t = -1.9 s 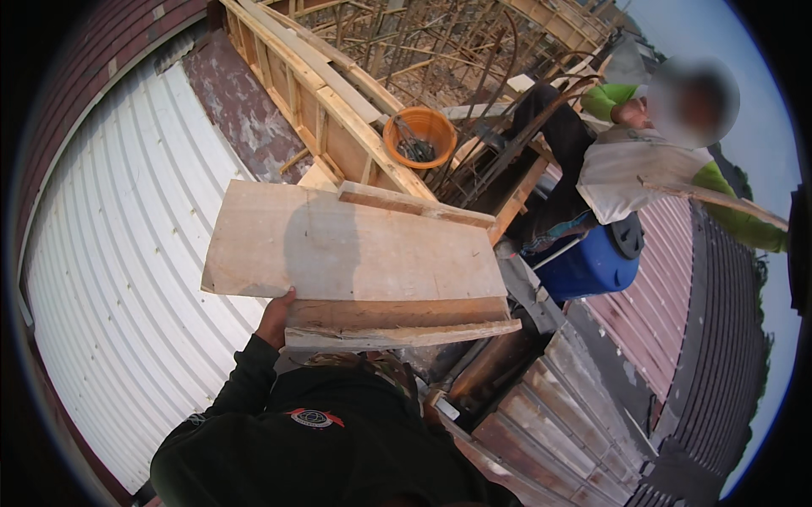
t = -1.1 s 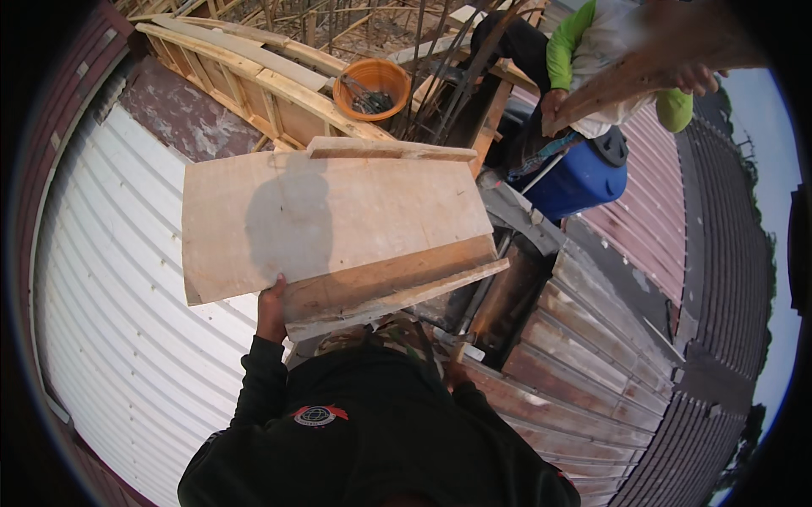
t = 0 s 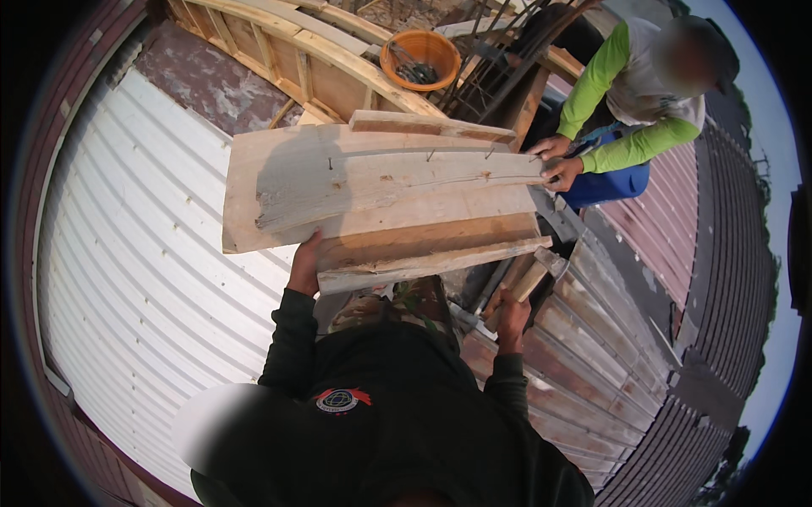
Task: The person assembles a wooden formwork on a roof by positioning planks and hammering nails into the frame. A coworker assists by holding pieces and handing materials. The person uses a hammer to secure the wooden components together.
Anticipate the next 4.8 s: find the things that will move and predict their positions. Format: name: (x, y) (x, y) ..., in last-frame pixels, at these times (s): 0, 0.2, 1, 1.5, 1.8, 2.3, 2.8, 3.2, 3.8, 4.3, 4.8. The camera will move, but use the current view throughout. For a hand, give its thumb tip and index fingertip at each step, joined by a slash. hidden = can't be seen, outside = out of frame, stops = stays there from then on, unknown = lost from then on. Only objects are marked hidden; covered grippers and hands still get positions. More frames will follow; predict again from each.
hatchet with wooden handle: (533, 275) (536, 248) (453, 170) (448, 165) (443, 173) (447, 170) (456, 167) (334, 169) (306, 179) (301, 180) (384, 192)
narrow gray plank with nails: (400, 181) (400, 181) (406, 180) (429, 186) (421, 187) (410, 182) (387, 186) (357, 195) (322, 218) (344, 202) (389, 173)
plywood formwork panel with battens: (381, 193) (377, 191) (373, 198) (388, 207) (387, 203) (377, 198) (372, 208) (368, 198) (355, 198) (367, 195) (383, 193)
left hand: (318, 228)/(330, 227) (319, 234)/(329, 234) (284, 236)/(292, 244) (274, 246)/(286, 245) (282, 238)/(294, 239) (295, 231)/(303, 236) (308, 237)/(311, 241) (317, 227)/(316, 229) (308, 226)/(317, 227) (309, 233)/(315, 234) (302, 239)/(302, 241)
right hand: (504, 285)/(508, 289) (505, 263)/(510, 268) (455, 194)/(460, 184) (456, 187)/(463, 180) (462, 192)/(466, 183) (456, 194)/(462, 186) (461, 189)/(469, 180) (349, 200)/(352, 186) (324, 203)/(328, 192) (320, 209)/(327, 195) (395, 212)/(402, 201)

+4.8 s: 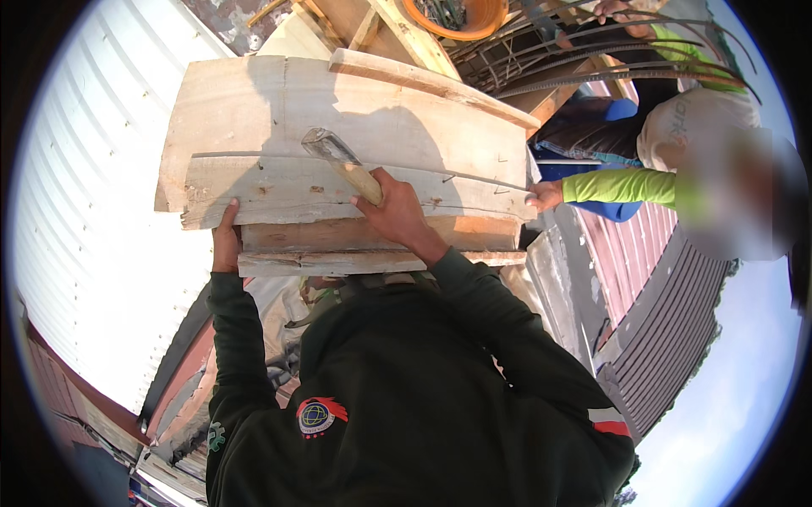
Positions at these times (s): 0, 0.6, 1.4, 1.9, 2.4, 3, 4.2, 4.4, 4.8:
hatchet with wooden handle: (346, 165) (329, 173) (314, 132) (337, 170) (345, 198) (363, 199) (393, 170) (344, 160) (282, 157)
narrow gray plank with nails: (349, 191) (331, 193) (315, 183) (361, 192) (367, 193) (371, 193) (330, 185) (329, 183) (318, 184)
plywood formwork panel with battens: (349, 152) (322, 158) (313, 157) (355, 150) (363, 159) (356, 158) (332, 158) (331, 153) (317, 154)
left hand: (236, 198)/(239, 193) (243, 198)/(247, 193) (249, 199)/(254, 196) (240, 201)/(246, 194) (230, 200)/(238, 195) (235, 202)/(237, 194) (233, 188)/(247, 182) (235, 189)/(247, 185) (241, 185)/(253, 181)
right hand: (353, 198)/(367, 183) (345, 210)/(351, 189) (327, 181)/(341, 169) (354, 212)/(365, 195) (361, 239)/(373, 223) (372, 240)/(384, 224) (400, 217)/(404, 198) (361, 206)/(365, 186) (309, 191)/(317, 170)

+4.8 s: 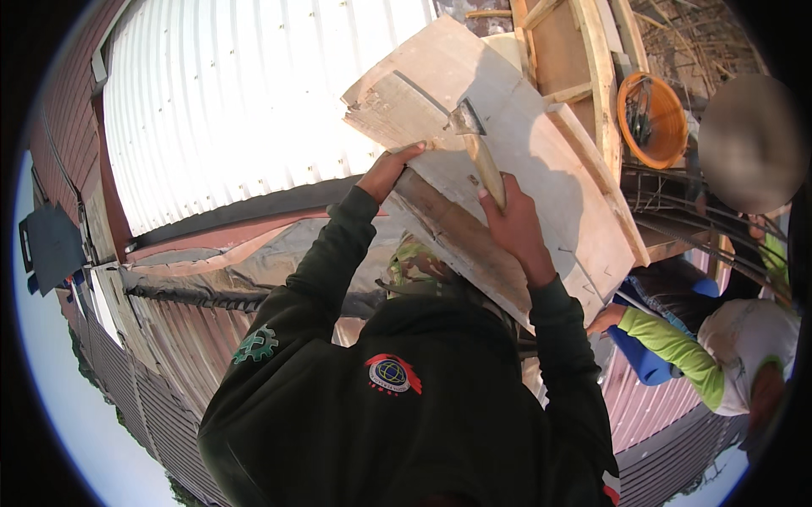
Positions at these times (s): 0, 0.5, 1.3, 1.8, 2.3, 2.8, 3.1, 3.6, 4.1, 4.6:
hatchet with wooden handle: (478, 150) (479, 133) (488, 150) (485, 142) (545, 133) (462, 151) (461, 151) (560, 189) (574, 223) (591, 242)
narrow gray plank with nails: (480, 190) (470, 180) (472, 181) (469, 178) (471, 177) (477, 184) (475, 180) (478, 187) stops
left hand: (422, 142)/(425, 146) (426, 146)/(429, 149) (427, 148)/(427, 143) (425, 148)/(424, 144) (424, 145)/(427, 144) (425, 139)/(425, 136) (423, 141)/(423, 138) (402, 157)/(414, 154) (419, 146)/(419, 153) (420, 145)/(414, 146)
right hand: (483, 192)/(495, 181) (477, 175)/(490, 167) (481, 183)/(500, 174) (482, 185)/(501, 174) (498, 168)/(517, 165) (469, 182)/(488, 178) (470, 183)/(486, 181) (532, 224)/(540, 227) (551, 253)/(556, 258) (550, 255)/(557, 250)

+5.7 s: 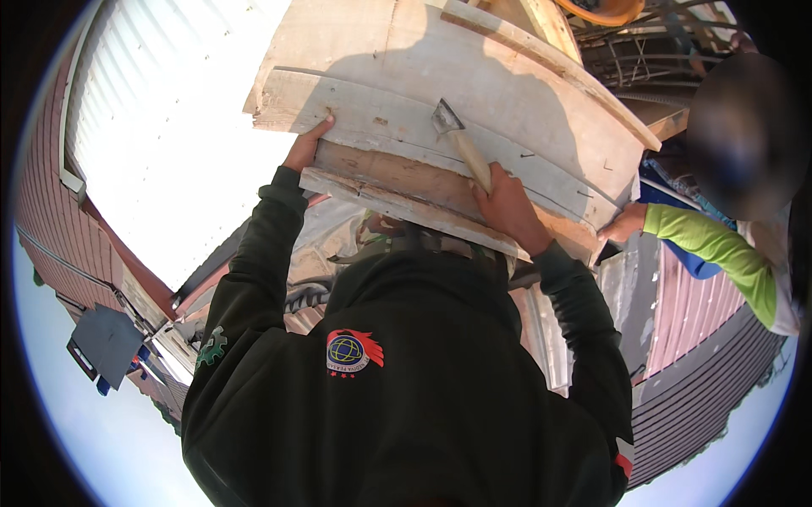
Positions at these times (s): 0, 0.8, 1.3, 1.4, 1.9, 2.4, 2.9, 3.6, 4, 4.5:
hatchet with wooden handle: (462, 142) (559, 178) (556, 168) (600, 157) (547, 172) (579, 208) (553, 171) (528, 179) (621, 197) (600, 170)
narrow gray plank with nails: (425, 134) (432, 136) (435, 135) (435, 135) (438, 138) (434, 141) (432, 144) (436, 140) (444, 143) (446, 141)
plywood formwork panel with battens: (434, 104) (449, 110) (451, 111) (452, 111) (451, 113) (450, 114) (446, 116) (453, 115) stops
right hand: (474, 185)/(490, 177) (548, 211)/(553, 218) (555, 204)/(558, 215) (566, 197)/(565, 207) (548, 209)/(558, 213) (545, 210)/(556, 204) (546, 208)/(558, 205) (532, 216)/(545, 218) (585, 214)/(593, 215) (575, 197)/(583, 201)

